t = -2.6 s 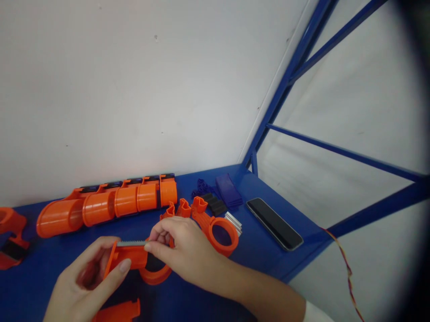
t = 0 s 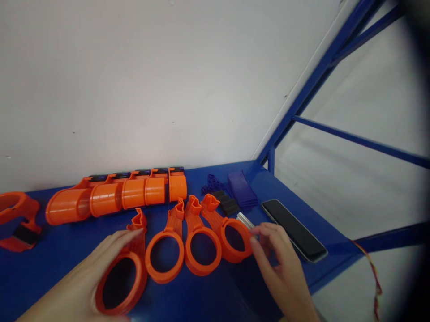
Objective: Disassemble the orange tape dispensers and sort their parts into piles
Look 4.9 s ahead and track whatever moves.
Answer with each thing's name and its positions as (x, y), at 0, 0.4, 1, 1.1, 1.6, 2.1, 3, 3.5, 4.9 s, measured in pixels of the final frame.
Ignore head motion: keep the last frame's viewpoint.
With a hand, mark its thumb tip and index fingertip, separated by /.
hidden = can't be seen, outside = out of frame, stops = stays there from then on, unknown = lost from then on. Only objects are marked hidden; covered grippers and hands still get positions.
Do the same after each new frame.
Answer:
orange tape dispenser frame: (202, 244) (202, 244) (202, 244) (202, 244) (202, 244) (202, 244) (202, 244) (202, 244) (220, 236)
orange tape dispenser frame: (232, 235) (232, 235) (232, 235) (232, 235) (232, 235) (232, 235) (234, 235) (209, 214) (186, 186)
orange tape dispenser frame: (177, 185) (177, 185) (177, 185) (177, 185) (176, 185) (168, 186) (153, 188) stops
orange tape dispenser: (156, 188) (156, 188) (156, 188) (156, 188) (155, 188) (147, 189) (127, 193) stops
orange tape dispenser: (134, 191) (134, 191) (134, 191) (134, 191) (134, 190) (124, 193) (102, 197) stops
orange tape dispenser: (106, 198) (106, 198) (106, 198) (106, 198) (109, 194) (99, 196) (72, 206) stops
orange tape dispenser: (69, 205) (69, 205) (68, 203) (68, 205) (63, 204) (60, 203) (30, 217) stops
black plastic blade holder: (177, 169) (177, 169) (177, 169) (177, 169) (176, 169) (168, 168) (155, 171) stops
left hand: (125, 311)/(129, 234) (139, 294)/(150, 236) (87, 214)/(83, 197) (87, 213)/(83, 198) (109, 214)/(118, 203) (100, 215)/(112, 202) (132, 278)/(147, 242) (133, 283)/(148, 250) (110, 319)/(138, 242)
right hand: (253, 238)/(249, 232) (225, 249)/(216, 237) (209, 213)/(203, 210) (209, 211)/(201, 207) (184, 192)/(179, 173) (174, 191)/(166, 175) (252, 252)/(235, 215) (221, 228)/(218, 231) (236, 256)/(238, 256)

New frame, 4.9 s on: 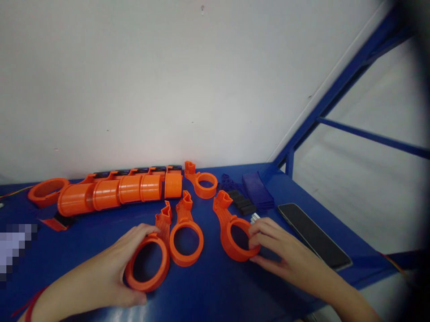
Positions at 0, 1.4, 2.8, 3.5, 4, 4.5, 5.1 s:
orange tape dispenser frame: (150, 254) (180, 249) (192, 250) stops
orange tape dispenser frame: (186, 236) (224, 240) stops
orange tape dispenser frame: (238, 233) (258, 240) stops
orange tape dispenser frame: (173, 183) (173, 183) (174, 184) (174, 183) (154, 242) outside outside
blue plastic flap: hidden hidden hidden (189, 195) hidden hidden (127, 278)
left hand: (139, 294)/(162, 230) (175, 286)/(181, 231) (175, 194)/(170, 187) (167, 184)/(164, 197) unknown
right hand: (253, 254)/(255, 255) (245, 258)/(239, 255) (256, 259)/(245, 256) (255, 260)/(245, 257) (211, 301)/(197, 252) (170, 305)/(155, 272) (146, 307)/(145, 302)

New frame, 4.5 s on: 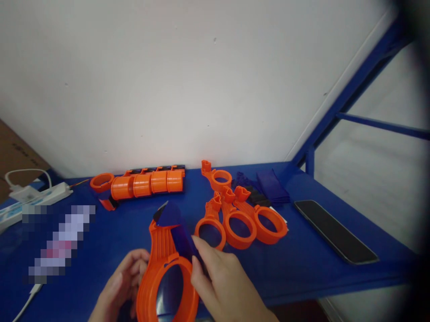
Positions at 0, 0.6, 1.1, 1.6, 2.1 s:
orange tape dispenser frame: (167, 277) (164, 292) (167, 279) stops
right hand: (198, 260)/(186, 239) (180, 263)/(178, 261) (179, 251)/(179, 261) (174, 260)/(179, 270) (179, 254)/(180, 264)

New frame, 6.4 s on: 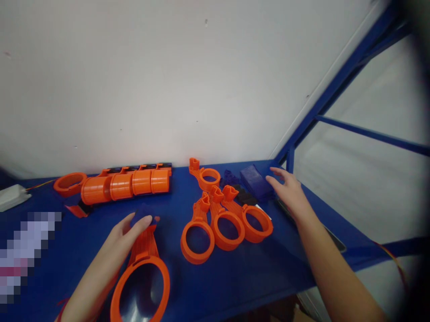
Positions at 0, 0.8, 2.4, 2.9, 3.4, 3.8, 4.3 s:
orange tape dispenser frame: (142, 277) (152, 283) (137, 259) (138, 258) (140, 257) (142, 261) (143, 274)
small blue plastic clip: (155, 220) (169, 227) (243, 173) (240, 172) (238, 171) stops
black plastic blade holder: hidden (152, 225) (130, 220) (131, 221) (133, 222) (134, 224) (138, 222)
serrated metal blade: hidden (156, 217) (131, 211) (133, 212) (135, 214) (136, 216) (140, 214)
left hand: (152, 212)/(152, 214) (160, 220)/(164, 219) (141, 216)/(134, 230) unknown
right hand: (268, 176)/(270, 169) (152, 245)/(167, 228) (240, 169)/(241, 165) unknown

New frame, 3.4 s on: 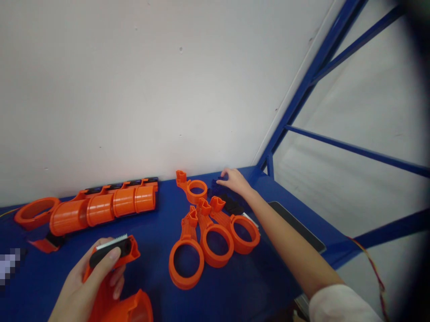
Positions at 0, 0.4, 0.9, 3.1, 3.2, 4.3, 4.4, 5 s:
orange tape dispenser frame: (118, 293) (119, 299) (120, 316) hidden (129, 293) outside outside outside
black plastic blade holder: (110, 251) (111, 254) (116, 252) (243, 212) (242, 213) hidden hidden hidden
serrated metal blade: (112, 241) (113, 244) (117, 242) hidden (133, 246) (136, 243) (138, 244) (153, 252)
right hand: (219, 178)/(219, 172) (220, 180)/(220, 174) (219, 178)/(218, 174) (246, 215)/(245, 213) (245, 216)/(245, 213) (250, 199)/(249, 195) unknown

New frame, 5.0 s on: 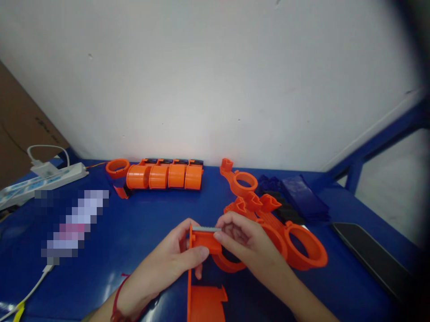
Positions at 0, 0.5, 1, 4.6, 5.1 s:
orange tape dispenser frame: (202, 286) (198, 281) (202, 281) hidden (174, 272)
serrated metal blade: (206, 229) (209, 227) (213, 235) (324, 241) (324, 241)
right hand: (215, 231)/(216, 232) (221, 231)/(225, 237) (226, 237)/(231, 241) (332, 251)/(336, 269) (335, 261)/(340, 273)

